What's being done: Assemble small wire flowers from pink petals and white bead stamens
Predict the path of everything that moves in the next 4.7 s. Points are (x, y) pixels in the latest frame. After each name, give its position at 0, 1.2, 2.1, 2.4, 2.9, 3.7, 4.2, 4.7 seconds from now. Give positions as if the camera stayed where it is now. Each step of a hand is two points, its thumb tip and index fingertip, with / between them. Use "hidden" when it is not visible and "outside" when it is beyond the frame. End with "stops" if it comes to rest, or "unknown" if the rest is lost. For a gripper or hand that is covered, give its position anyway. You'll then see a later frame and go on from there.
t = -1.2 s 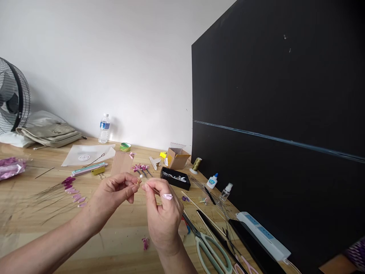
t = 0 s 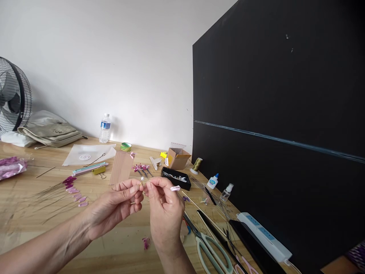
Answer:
white bead stamen on gold wire: (142, 180) (144, 182) (143, 185) (144, 187) (144, 188) (144, 189) stops
pale pink petal on wire: (175, 188) (172, 187) (172, 186) (172, 186) (170, 186) (168, 187) (167, 189) (164, 189)
left hand: (141, 188)/(139, 190) (143, 190)/(142, 192) (144, 194)/(142, 195) (144, 194)/(144, 197) (145, 191)/(145, 193) (145, 191)/(142, 199) (146, 190)/(143, 191) (146, 192)/(145, 193)
right hand: (150, 183)/(147, 186) (150, 184)/(147, 186) (148, 186)/(145, 190) (147, 187)/(148, 190) (147, 187)/(147, 188) (146, 190)/(148, 194) stops

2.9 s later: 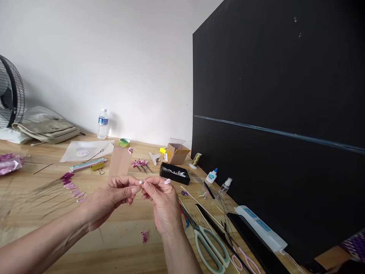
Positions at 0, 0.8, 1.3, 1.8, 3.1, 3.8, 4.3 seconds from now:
left hand: (142, 186)/(142, 188) (142, 186)/(139, 195) (142, 185)/(140, 186) (143, 187)/(142, 189) (142, 187)/(140, 187) (142, 187)/(139, 190) (133, 177)/(136, 178)

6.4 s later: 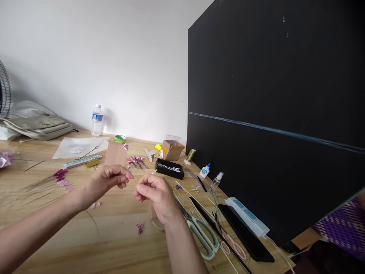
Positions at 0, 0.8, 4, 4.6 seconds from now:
white bead stamen on gold wire: hidden (132, 180) (133, 177) (130, 169)
pale pink petal on wire: (154, 172) hidden (123, 192) (118, 180)
large scissors with mint green handles: (196, 228) (196, 228) hidden (203, 237)
left hand: (131, 178)/(134, 181) (133, 191)/(129, 198) (131, 185)/(133, 193) (134, 180)/(131, 188)
right hand: (137, 186)/(137, 189) (134, 200)/(133, 196) unknown

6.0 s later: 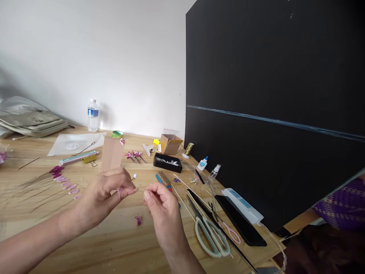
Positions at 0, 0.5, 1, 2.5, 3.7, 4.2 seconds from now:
white bead stamen on gold wire: (135, 177) (131, 172) (136, 182) (123, 162) stops
pale pink petal on wire: (120, 190) (119, 174) (120, 202) hidden hidden hidden
left hand: (133, 187)/(132, 199) (136, 177)/(127, 188) (134, 190)/(134, 200) (128, 170)/(120, 179) (130, 171)/(122, 178) (127, 168)/(121, 177)
right hand: (146, 190)/(144, 199) (152, 196)/(147, 195) (146, 190)/(146, 199) unknown

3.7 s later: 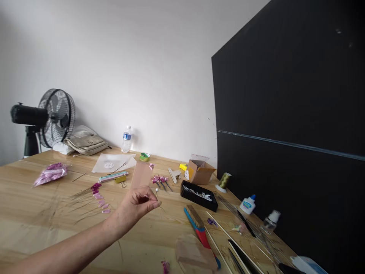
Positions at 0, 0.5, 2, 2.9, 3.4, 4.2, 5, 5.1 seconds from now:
white bead stamen on gold wire: (157, 190) (155, 189) (155, 192) (157, 196) (164, 199) (164, 205) (161, 199) (161, 200)
left hand: (163, 202)/(155, 208) (160, 197)/(153, 206) (158, 203)/(154, 208) (159, 204)/(155, 214) (160, 209)/(163, 216) (163, 207)/(160, 214) (160, 203)/(156, 209) (159, 203)/(157, 210)

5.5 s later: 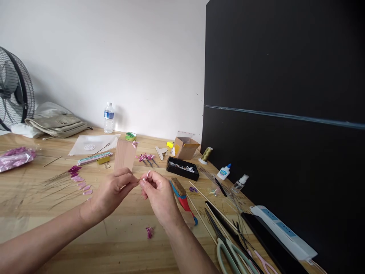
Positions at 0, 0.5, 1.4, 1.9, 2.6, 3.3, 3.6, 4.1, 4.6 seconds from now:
white bead stamen on gold wire: (140, 180) (140, 182) (143, 175) (142, 174) (143, 173) (142, 174) (143, 175) stops
pale pink petal on wire: (149, 174) (151, 173) (170, 174) (163, 183) (159, 186) (157, 184) (158, 183) (160, 185) (158, 182)
left hand: (139, 183)/(139, 190) (141, 182)/(136, 188) (141, 178)/(140, 177) stops
right hand: (141, 180)/(141, 183) (142, 179)/(143, 182) (156, 171)/(155, 172) (154, 177)/(148, 180) (155, 179)/(145, 179) (152, 179)/(144, 182) (151, 178)/(146, 182) stops

